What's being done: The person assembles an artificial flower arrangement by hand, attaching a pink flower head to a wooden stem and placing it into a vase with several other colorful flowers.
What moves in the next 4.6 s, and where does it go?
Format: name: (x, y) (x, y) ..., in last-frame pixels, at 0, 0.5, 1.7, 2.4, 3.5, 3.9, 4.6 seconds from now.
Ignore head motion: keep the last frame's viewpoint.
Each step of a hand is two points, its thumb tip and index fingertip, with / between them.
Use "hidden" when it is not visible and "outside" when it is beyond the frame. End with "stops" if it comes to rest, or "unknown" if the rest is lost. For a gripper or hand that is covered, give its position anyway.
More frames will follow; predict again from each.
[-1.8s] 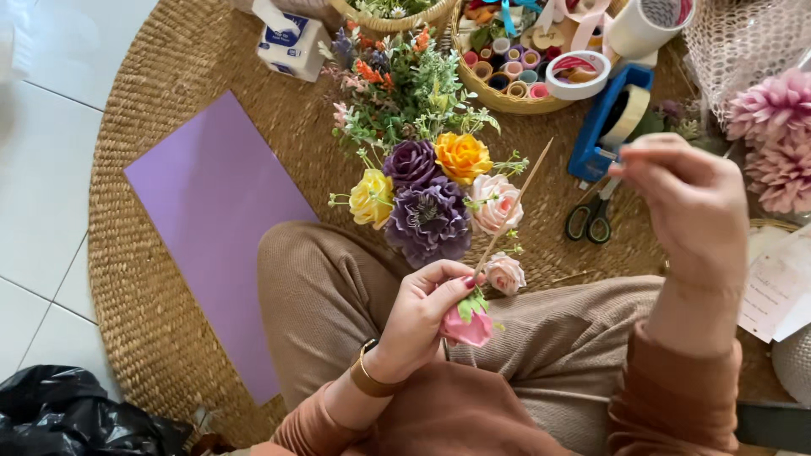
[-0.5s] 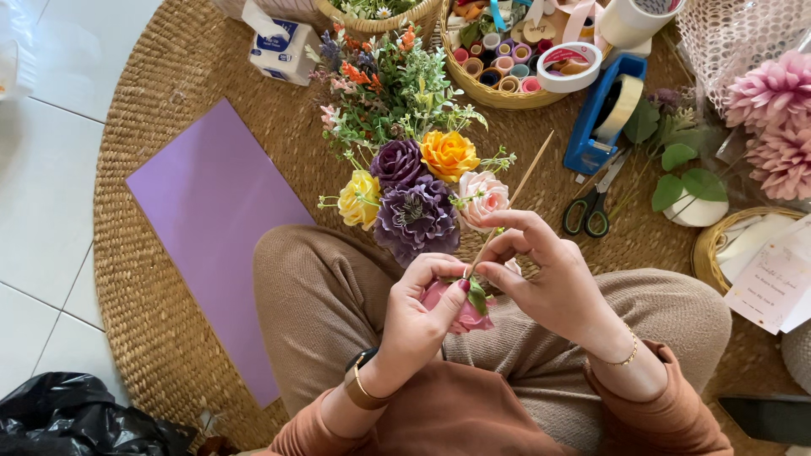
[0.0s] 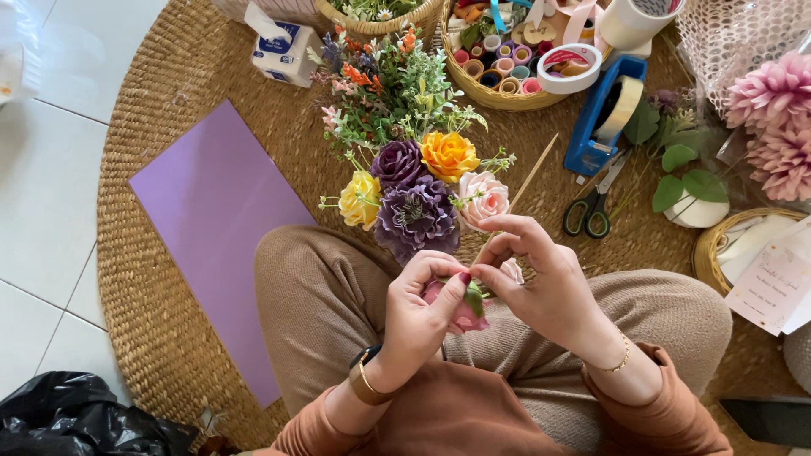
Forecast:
pink rose head: (459, 308) (459, 330) (463, 336) (453, 355) (447, 324) (448, 321) (441, 291)
wooden skewer stem: (514, 201) (507, 203) (506, 207) (517, 223) (572, 235) (580, 230) (560, 213)
left hand: (467, 284)/(469, 282) (456, 295)/(458, 294) (457, 300)/(459, 300) (467, 317)/(485, 304) (475, 337)/(458, 307) (471, 333)/(457, 305) (458, 324)/(445, 265)
right hand: (477, 278)/(478, 233) (469, 297)/(461, 272) (470, 300)/(452, 276) (477, 315)/(468, 312) (484, 303)/(474, 304) (488, 298)/(478, 299) (477, 272)/(469, 267)

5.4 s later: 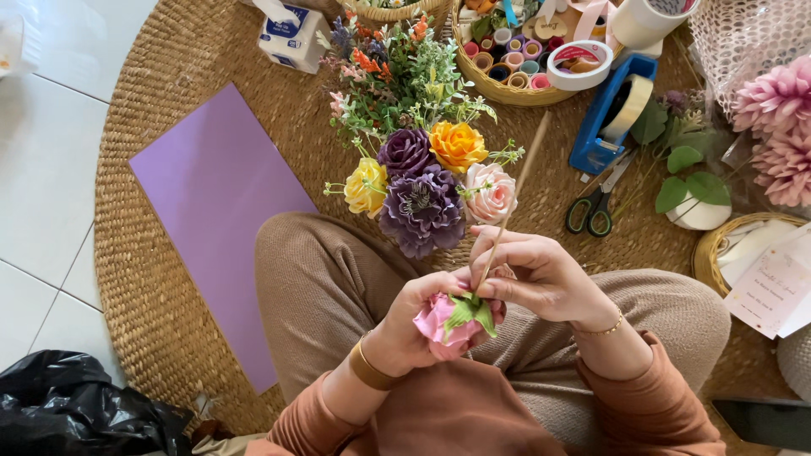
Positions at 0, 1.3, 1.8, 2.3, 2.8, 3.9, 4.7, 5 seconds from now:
pink rose head: (450, 323) (450, 334) (449, 331) (451, 318) (458, 322) (434, 322) (458, 327) (457, 329)
wooden skewer stem: (512, 203) (520, 209) (518, 209) (512, 194) (491, 205) (500, 201) hidden hidden
left hand: (469, 292)/(480, 293) (472, 300)/(477, 297) (459, 297)/(463, 294) (446, 293)/(452, 278) (461, 310)/(458, 295) (442, 319)/(439, 291) (465, 438)/(443, 274) (441, 407)/(444, 284)
right hand: (479, 300)/(473, 297) (476, 298)/(473, 307) (473, 304)/(473, 303) (472, 282)/(471, 288) (477, 282)/(478, 293) (514, 237)/(542, 170) (481, 332)/(495, 346) (477, 336)/(478, 342)

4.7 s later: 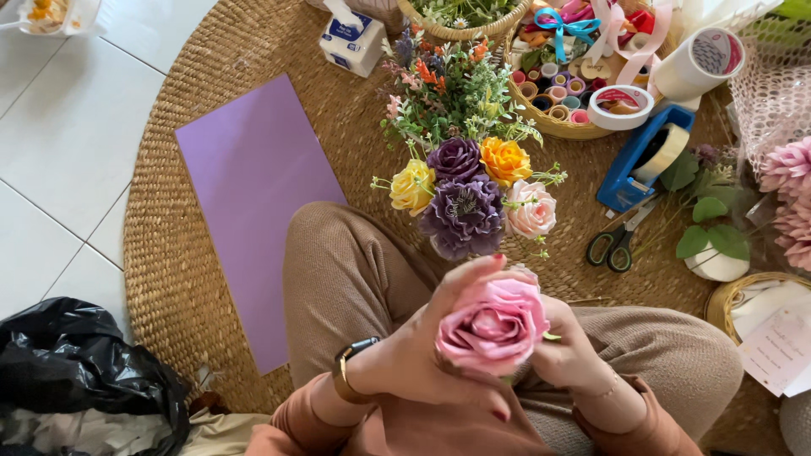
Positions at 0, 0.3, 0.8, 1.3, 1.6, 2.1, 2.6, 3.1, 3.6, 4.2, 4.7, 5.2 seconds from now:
pink rose head: (492, 324) (486, 329) (459, 278) (441, 259) (427, 254) (428, 327) (407, 340) (397, 347) (392, 351) (356, 360) (382, 373) (350, 313)
wooden skewer stem: hidden hidden hidden (502, 359) (500, 344) (498, 319) (492, 328) (484, 338) (476, 343) (489, 301) (499, 269) (499, 269)
left hand: (499, 423)/(496, 267) (470, 395)/(491, 279) (476, 317)/(466, 265) (461, 282)/(449, 258) (457, 286)/(437, 245) (429, 338)/(425, 333) (418, 349)/(417, 356) (410, 355)/(404, 362) (407, 361)/(388, 363) (372, 309)/(386, 340) (402, 349)/(403, 357) (361, 291)/(366, 297)
right hand: (507, 336)/(516, 353) (499, 341)/(498, 348) (484, 314)/(483, 322) (476, 309)/(461, 304) (476, 306)/(466, 300) (454, 331)/(450, 327) (453, 341)/(444, 338) (453, 353)/(424, 336) (458, 359)/(435, 349) (536, 306)/(529, 304) (447, 338)/(438, 319) (468, 256)/(464, 250)

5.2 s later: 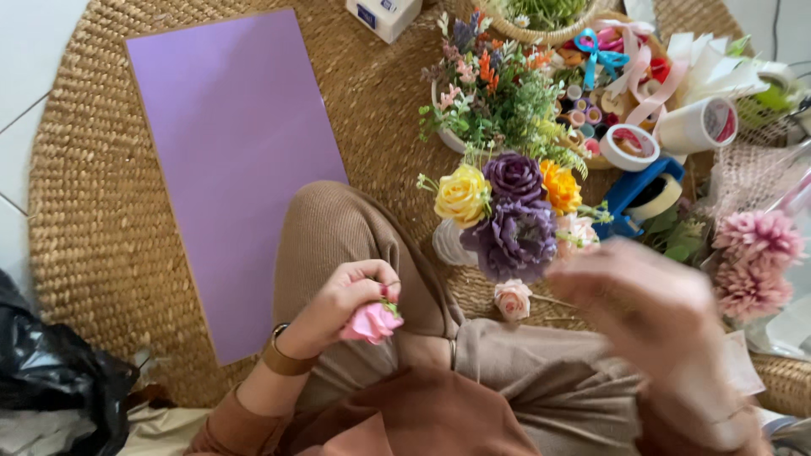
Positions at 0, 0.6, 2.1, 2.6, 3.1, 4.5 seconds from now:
pink rose head: (373, 322) (372, 292) (375, 278) (374, 277) (374, 275) (370, 267)
left hand: (387, 299)/(391, 307) (394, 272)/(394, 277) (398, 272)/(390, 282) (396, 272)/(392, 283) (396, 270)/(391, 282) (392, 264)/(390, 280)
right hand: (565, 304)/(555, 294) outside outside outside outside outside

